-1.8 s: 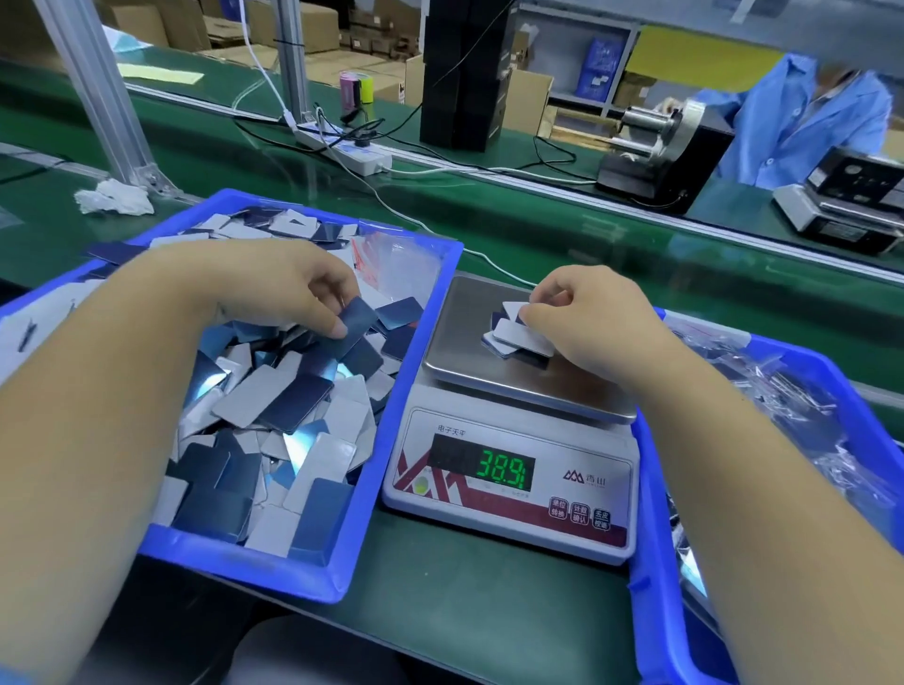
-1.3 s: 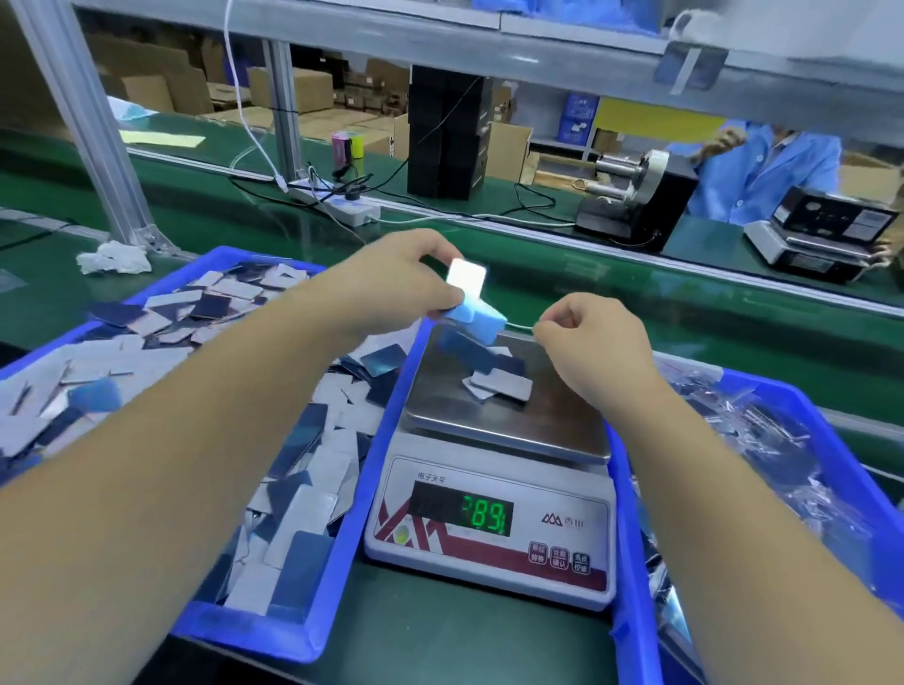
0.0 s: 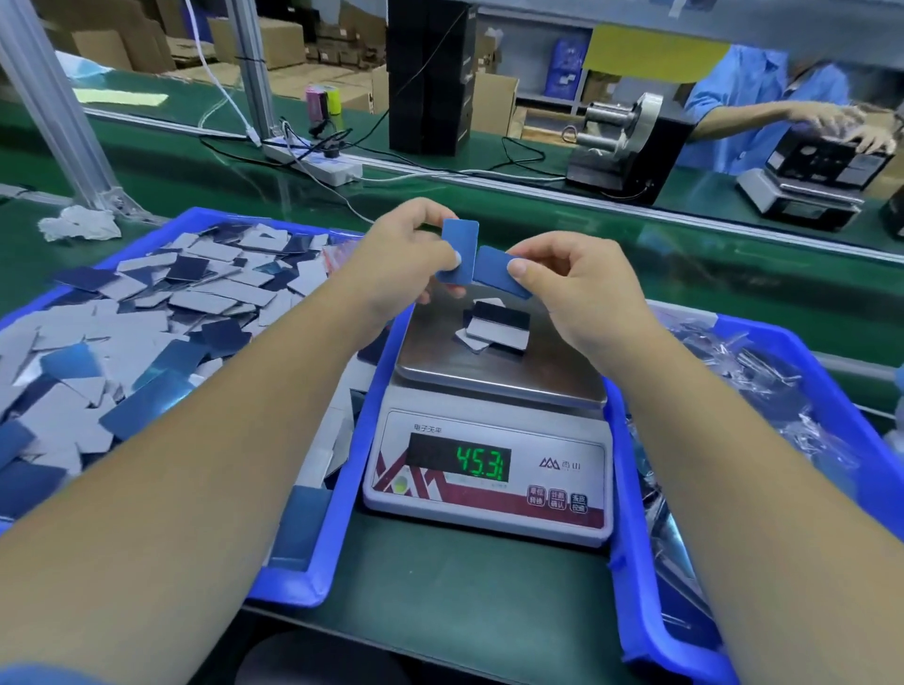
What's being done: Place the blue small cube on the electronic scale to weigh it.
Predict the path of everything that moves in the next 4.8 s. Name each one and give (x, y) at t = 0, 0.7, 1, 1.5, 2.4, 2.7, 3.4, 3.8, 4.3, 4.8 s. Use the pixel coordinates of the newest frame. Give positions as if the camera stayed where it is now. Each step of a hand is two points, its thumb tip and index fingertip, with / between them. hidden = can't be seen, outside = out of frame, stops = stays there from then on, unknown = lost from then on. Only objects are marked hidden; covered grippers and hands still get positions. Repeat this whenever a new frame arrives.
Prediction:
stack of small blue plates: (494, 326) (494, 326) (494, 326) (494, 326) (494, 326) (494, 326) (490, 320) (502, 310) (511, 311) (509, 315)
few small blue plates: (460, 254) (461, 263) (472, 302) (448, 278) (339, 309) hidden hidden hidden hidden hidden
small blue plate: (501, 271) (528, 246) (546, 246) (513, 261) hidden hidden hidden hidden hidden hidden
left hand: (443, 257)/(457, 234) (447, 260)/(446, 243) (453, 305)/(474, 292) (440, 276)/(456, 264) (333, 290)/(332, 309) (351, 279)/(337, 296) (484, 333)/(496, 293) (488, 334)/(526, 284) (491, 331)/(539, 276) (490, 334)/(531, 281)
right hand: (510, 258)/(505, 260) (543, 243)/(545, 250) (561, 247)/(560, 249) (525, 256)/(526, 263) (507, 282)/(518, 289) (498, 292)/(515, 302) (482, 344)/(534, 324) (486, 341)/(515, 320) (495, 343)/(495, 319) (489, 343)/(502, 321)

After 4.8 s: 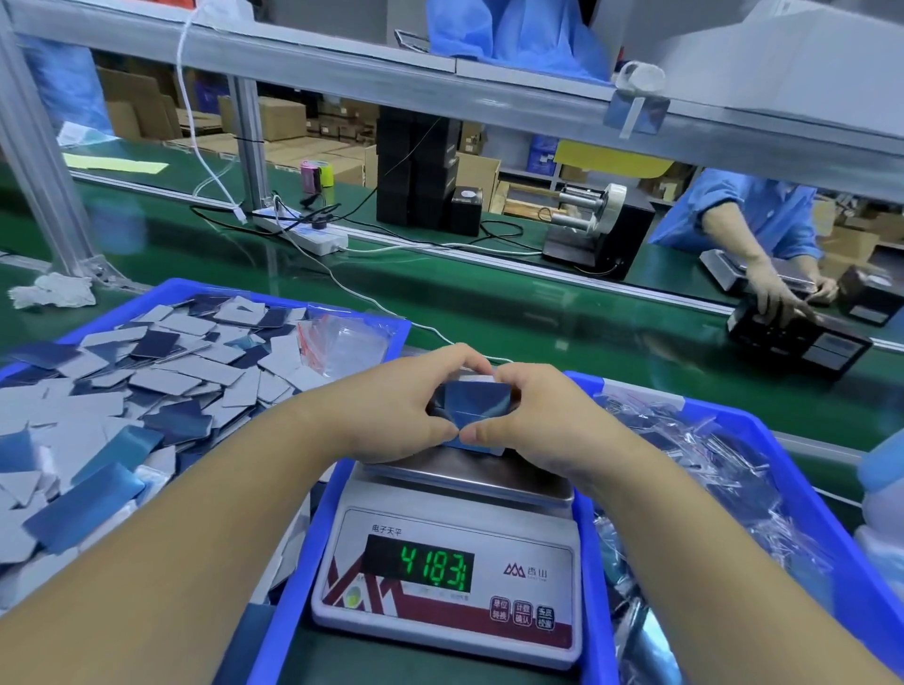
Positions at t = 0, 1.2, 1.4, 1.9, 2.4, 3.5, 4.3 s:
stack of small blue plates: (476, 405) (471, 408) (471, 409) (474, 405) (474, 402) (469, 406) (472, 426)
left hand: (457, 425)/(497, 373) (450, 398)/(478, 363) (449, 398)/(478, 367) (451, 401)/(459, 355) (453, 400)/(466, 392) (426, 379)/(448, 353) (308, 348)/(335, 358)
right hand: (455, 435)/(469, 411) (505, 357)/(493, 357) (543, 329)/(542, 330) (493, 380)/(504, 383) (464, 417)/(468, 397) (465, 412)/(471, 398) (499, 383)/(494, 390)

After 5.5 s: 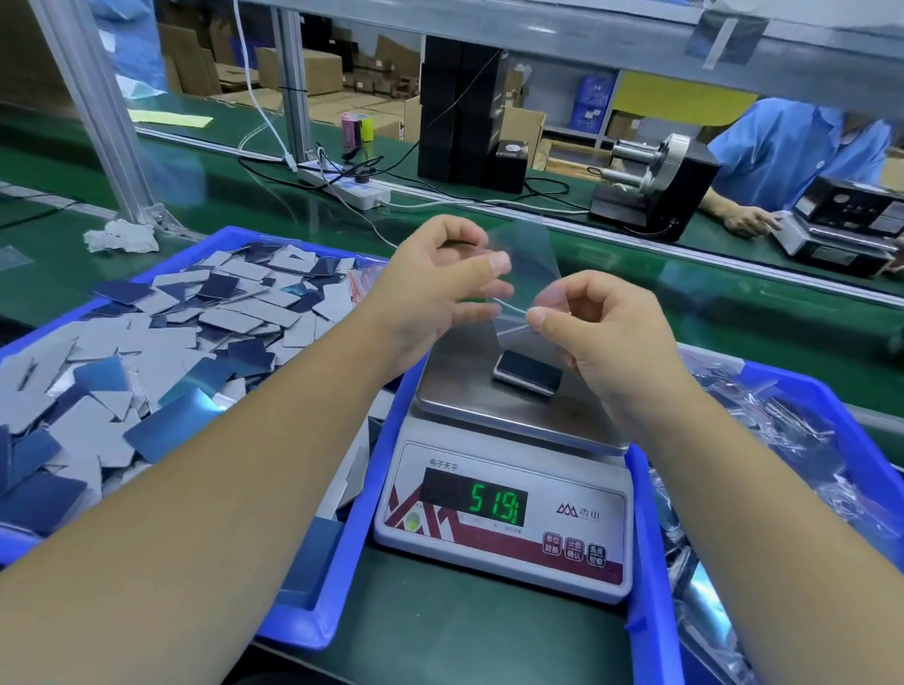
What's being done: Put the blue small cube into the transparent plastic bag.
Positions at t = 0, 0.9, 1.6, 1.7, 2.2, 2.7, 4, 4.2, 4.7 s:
stack of small blue plates: (527, 373) (521, 372) (518, 362) (516, 359) (532, 326) (537, 300) (512, 277) (493, 255) (489, 264)
transparent plastic bag: (520, 275) (494, 253) (474, 259) (463, 262) (452, 249) (459, 248) (477, 228) (493, 249) (491, 256)
left hand: (503, 260)/(487, 245) (511, 315)/(519, 326) (491, 313)/(504, 309) (496, 309)/(497, 309) (493, 271)/(489, 283) (508, 269)/(497, 285) (512, 278)/(502, 292) (529, 301)/(529, 316) (527, 310)/(504, 323)
right hand: (525, 312)/(537, 306) (516, 365)/(542, 378) (511, 373)/(520, 364) (510, 369)/(518, 364) (523, 333)/(536, 335) (526, 305)/(537, 303) (523, 307)/(536, 300) (520, 301)/(534, 295) (523, 290)/(525, 298)

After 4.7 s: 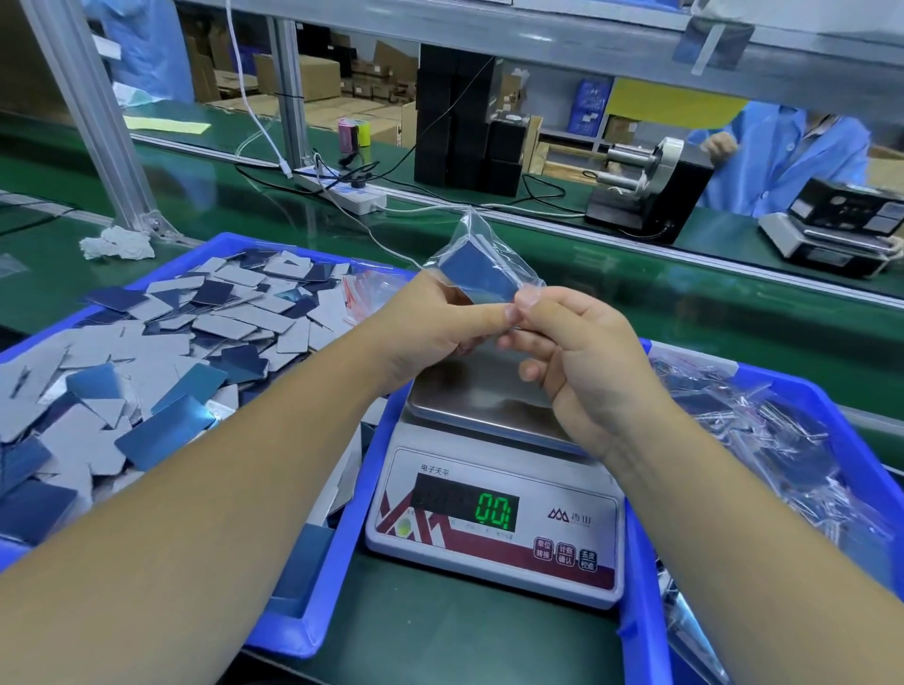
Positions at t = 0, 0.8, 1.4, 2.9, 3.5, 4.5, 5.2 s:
stack of small blue plates: (479, 270) (505, 342) (514, 347) (504, 355) (498, 355) (528, 350) (519, 365)
transparent plastic bag: (480, 261) (499, 329) (509, 336) (501, 344) (497, 345) (524, 338) (510, 374)
left hand: (517, 315)/(495, 328) (497, 304)/(505, 299) (497, 294)/(498, 301) (518, 312)/(516, 312) (515, 314)/(514, 315) (490, 270)/(498, 276) (486, 293)/(491, 322)
right hand: (513, 295)/(514, 304) (529, 310)/(532, 308) (545, 298)/(571, 275) (525, 315)/(545, 298) (527, 314)/(547, 298) (543, 328)/(539, 335) (536, 323)/(549, 365)

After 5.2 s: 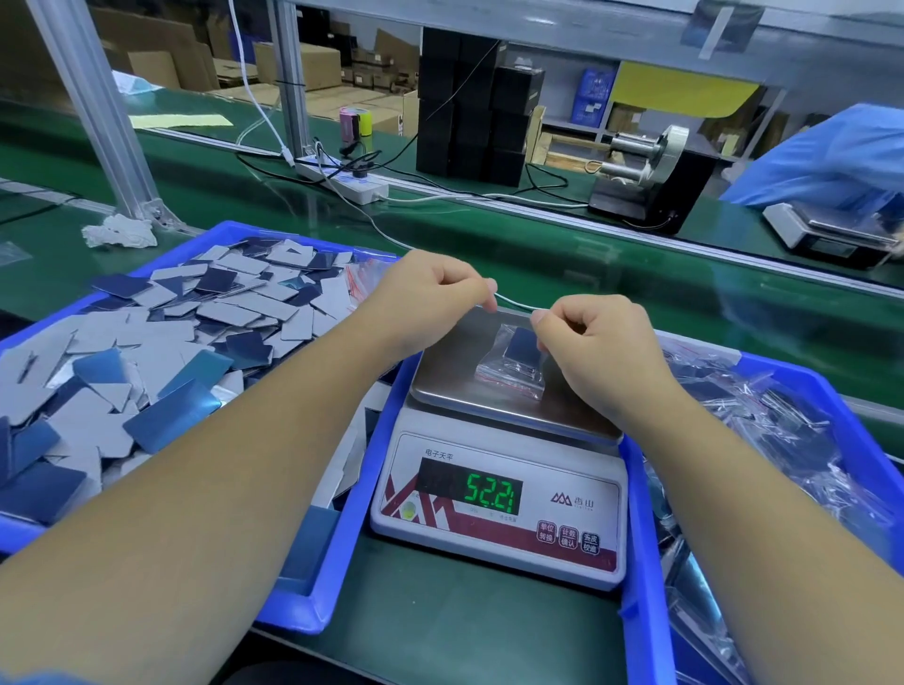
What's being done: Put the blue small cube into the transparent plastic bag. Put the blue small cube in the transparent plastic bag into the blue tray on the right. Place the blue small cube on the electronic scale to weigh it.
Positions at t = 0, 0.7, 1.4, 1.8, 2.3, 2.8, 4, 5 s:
stack of small blue plates: (523, 352) (527, 347) (684, 397) hidden hidden hidden hidden hidden
transparent plastic bag: (514, 360) (515, 352) (678, 397) hidden hidden hidden hidden hidden
bunch of blue and white plates: hidden hidden hidden hidden hidden hidden (288, 390) (398, 291)
left hand: (490, 280)/(495, 309) (507, 288)/(510, 320) (558, 337)/(560, 352) (545, 326)/(547, 345) (541, 322)/(544, 342) (339, 298)/(347, 310) (343, 280)/(355, 287) (387, 307)/(399, 278)
right hand: (540, 310)/(552, 351) (491, 367)/(499, 314) (649, 405)/(640, 382) (657, 467)/(695, 485) (613, 426)/(646, 448) (491, 421)/(515, 437) (276, 438)/(324, 381) (391, 285)/(384, 271)

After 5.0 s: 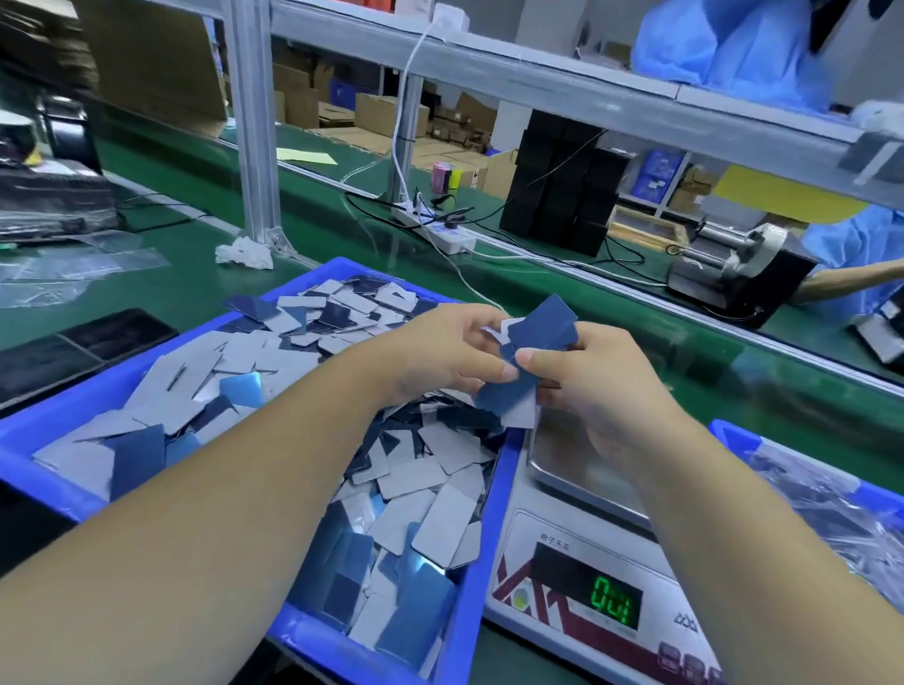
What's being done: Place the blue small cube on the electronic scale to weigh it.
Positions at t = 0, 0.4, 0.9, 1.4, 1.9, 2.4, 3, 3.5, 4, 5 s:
bunch of blue and white plates: (524, 362) (622, 391) (655, 398) (626, 396) (630, 415) (628, 425) (635, 425) (635, 426) (637, 436) (626, 434)
left hand: (511, 375)/(525, 349) (607, 398)/(634, 376) (626, 398)/(656, 387) (605, 376)/(640, 379) (620, 389)/(638, 393) (633, 411)/(662, 395) (623, 413)/(633, 427) (623, 437)/(619, 442) (620, 436)/(610, 433) (619, 441)/(634, 403)
right hand: (519, 355)/(514, 341) (628, 375)/(618, 361) (694, 382)/(696, 376) (700, 398)/(711, 375) (656, 428)/(676, 436) (615, 444)/(643, 404) (619, 444)/(633, 434) (633, 441)/(618, 412) (692, 410)/(686, 414) (630, 437)/(623, 431)

